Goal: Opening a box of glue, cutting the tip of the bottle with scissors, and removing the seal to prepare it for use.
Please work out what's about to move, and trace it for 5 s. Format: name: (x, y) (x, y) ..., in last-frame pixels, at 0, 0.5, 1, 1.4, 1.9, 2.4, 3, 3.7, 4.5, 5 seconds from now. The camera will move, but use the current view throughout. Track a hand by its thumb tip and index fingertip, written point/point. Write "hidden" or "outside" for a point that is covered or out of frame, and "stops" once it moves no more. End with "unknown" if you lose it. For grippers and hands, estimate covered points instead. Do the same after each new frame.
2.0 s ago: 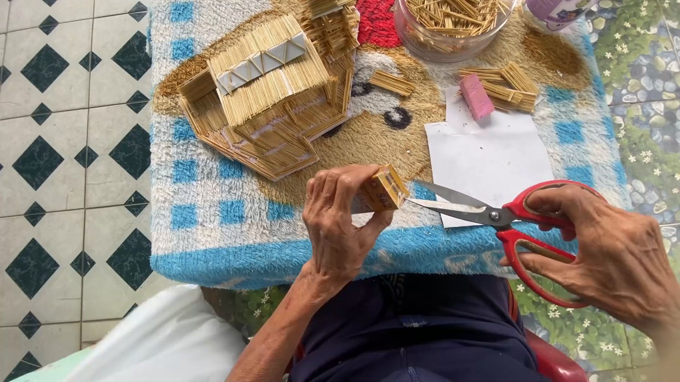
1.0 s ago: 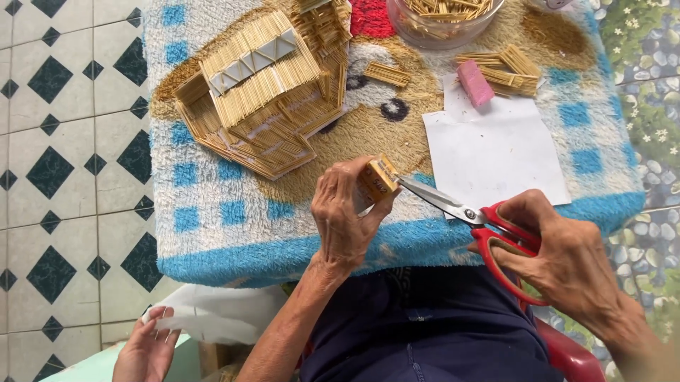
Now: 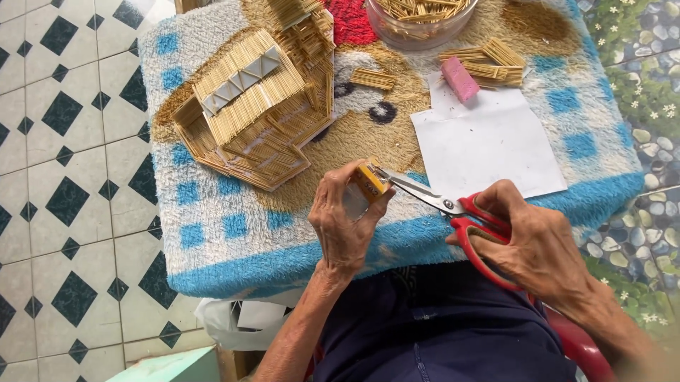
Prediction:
yellow 502 glue box: (368, 184) (375, 186) (387, 191) (402, 189) (394, 202) (415, 212) (418, 220) (425, 224) (412, 212) (402, 212)
red-handled scissors: (455, 208) (463, 205) (447, 214) (471, 157) (466, 160) (459, 161) stops
left hand: (393, 189)/(362, 164) (400, 192)/(367, 170) (401, 198)/(373, 174) (418, 207)/(396, 167) (402, 202)/(401, 171) (434, 230)/(432, 199) (433, 240)/(427, 214) (436, 233)/(431, 221) (414, 227)/(423, 185) (420, 230)/(413, 186)
right hand: (452, 247)/(482, 210) (470, 231)/(493, 203) (435, 241)/(456, 227) (483, 179)/(492, 154) (479, 178)/(485, 156) (438, 215)/(433, 191) (439, 201)/(434, 192) (437, 180)/(436, 186) (443, 209)/(437, 182) (427, 221)/(427, 198)

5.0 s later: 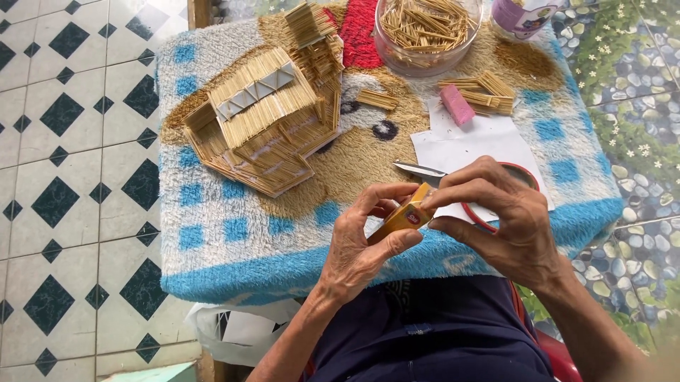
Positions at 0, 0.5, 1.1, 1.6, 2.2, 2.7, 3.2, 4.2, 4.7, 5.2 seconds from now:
yellow 502 glue box: (404, 216) (407, 221) (405, 232) (426, 248) (420, 249) (422, 233) (395, 209) (397, 216) (378, 217) (391, 208)
red-handled scissors: (452, 177) (452, 177) (452, 177) (452, 177) (452, 177) (452, 177) (452, 177) (452, 177) (452, 177) (470, 169)
left hand: (421, 233)/(414, 193) (422, 242)/(421, 195) (396, 235)/(430, 200) (433, 274)/(443, 230) (436, 265)/(429, 247) (439, 245)/(431, 205) (416, 220)/(402, 180) (428, 238)/(398, 197) (396, 214)/(387, 187) (405, 214)/(394, 176)
right hand: (427, 225)/(428, 203) (429, 225)/(431, 214) (459, 210)/(462, 203) (486, 172)/(489, 173) (427, 232)/(426, 227) (432, 196)/(434, 201) outside (421, 217)/(417, 195) (482, 187)/(484, 167) (495, 200)/(500, 171)

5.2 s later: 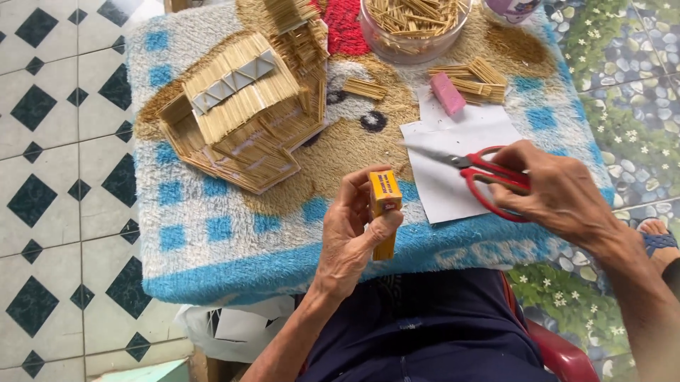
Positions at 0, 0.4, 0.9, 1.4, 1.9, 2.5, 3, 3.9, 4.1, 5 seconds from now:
yellow 502 glue box: (385, 208) (373, 194) (367, 192) (367, 191) (365, 190) (363, 191) (357, 197) (371, 205) (369, 204) (374, 206)
red-handled scissors: (465, 162) (492, 204) (480, 208) (479, 208) (478, 208) (480, 209) (480, 212) (446, 223) stops
left hand: (400, 214)/(387, 173) (392, 210)/(374, 172) (386, 206)/(368, 172) (385, 204)/(368, 171) (383, 202)/(366, 169) (383, 203)/(364, 167) (383, 197)/(352, 165) (380, 208)/(358, 191) (383, 208)/(357, 188) (386, 211)/(364, 186)
right hand: (492, 194)/(496, 164) (505, 244)/(525, 189) (496, 245)/(512, 194) (499, 248)/(509, 198) (499, 248)/(508, 199) (500, 249)/(511, 200) (494, 246)/(513, 199) (448, 256)/(468, 225) (441, 246)/(468, 216) (434, 258)/(463, 229)

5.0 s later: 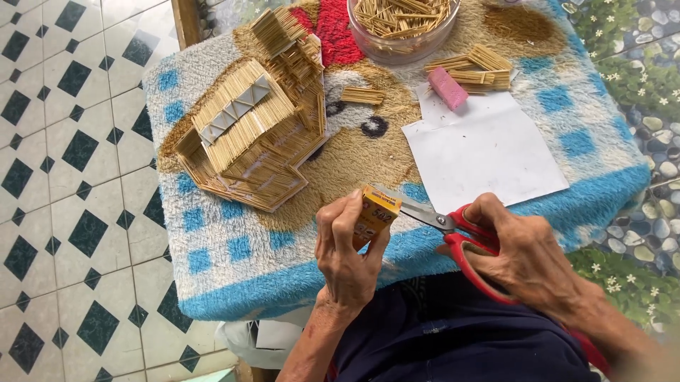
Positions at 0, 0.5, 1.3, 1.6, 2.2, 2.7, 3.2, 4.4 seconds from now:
yellow 502 glue box: (373, 216) (361, 218) (377, 228) (374, 227) (379, 230) (407, 216) (409, 224) (402, 232)
red-handled scissors: (447, 223) (446, 213) (475, 219) (478, 210) (507, 193) (492, 157) stops
left hand: (387, 219)/(358, 199) (385, 219)/(348, 195) (397, 242)/(378, 201) (394, 244)/(370, 203) (386, 237)/(388, 204) (413, 237)/(396, 198) (415, 240)/(409, 201) (398, 235)/(398, 202)
right hand: (443, 261)/(471, 229) (457, 244)/(472, 206) (491, 260)/(496, 208) (499, 241)/(505, 191) (531, 226)/(522, 202) (451, 246)/(446, 181) (442, 211)/(427, 202) outside

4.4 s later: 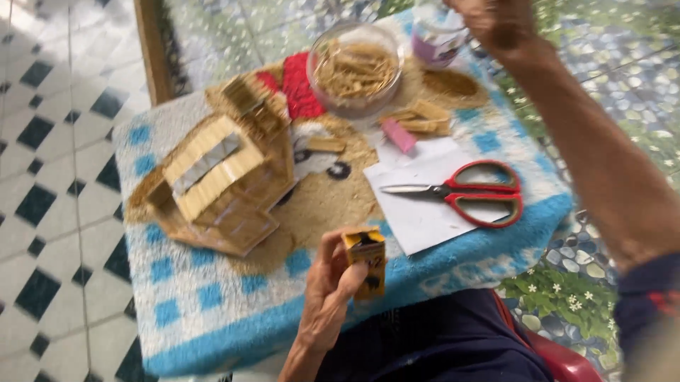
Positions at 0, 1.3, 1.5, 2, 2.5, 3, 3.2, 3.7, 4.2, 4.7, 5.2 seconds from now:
yellow 502 glue box: (367, 262) (351, 261) (349, 260) (354, 257) (359, 248) (351, 255) (352, 251) (343, 242) (334, 245) (329, 240) (329, 241)
glue bottle in printed plastic wrapper: hidden hidden hidden hidden (380, 243) (380, 228) (379, 229) (397, 210) (404, 205) (405, 214) (408, 221)
left hand: (363, 265)/(362, 235) (366, 267)/(348, 242) (363, 267)/(344, 242) (360, 257)/(349, 233) (357, 267)/(353, 226) (362, 265)/(345, 223) (366, 263)/(345, 223) (352, 257)/(332, 223) (359, 259)/(331, 220) (353, 258)/(329, 215) (352, 258)/(327, 216)
right hand: (438, 6)/(444, 16) (374, 262)/(367, 256) (374, 263)/(357, 255) (366, 258)/(366, 249) (398, 230)/(398, 226) (399, 197)/(402, 199) (391, 223)/(387, 204) (414, 203)/(414, 189) (417, 193)/(418, 183) (419, 209)/(422, 190) (427, 217)/(429, 196)

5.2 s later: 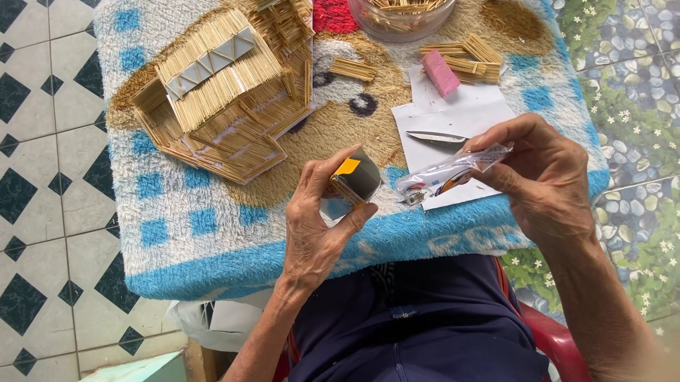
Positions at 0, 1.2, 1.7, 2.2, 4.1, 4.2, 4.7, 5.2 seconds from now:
yellow 502 glue box: (352, 181) (349, 205) (353, 191) (381, 213) (450, 183) (447, 184) (444, 181) (403, 210)
glue bottle in printed plastic wrapper: (450, 173) (430, 182) (435, 161) (421, 164) (410, 159) stops
white plastic bag: (217, 324) (217, 324) (217, 324) (217, 324) (231, 316) (230, 314) (231, 317) (216, 335)
left hand: (374, 206)/(356, 152) (372, 204)/(358, 174) (382, 208)/(352, 156) (389, 218)/(376, 178) (252, 314)/(258, 296) (261, 307)/(264, 297) (279, 283)/(279, 283) (238, 308)/(244, 288)
right hand: (476, 172)/(482, 148) (447, 167)/(456, 170) (447, 154)/(455, 149) (430, 157)/(440, 131) (467, 199)/(465, 146) (463, 203)/(466, 148) (460, 190)/(455, 143) (429, 216)/(412, 158)

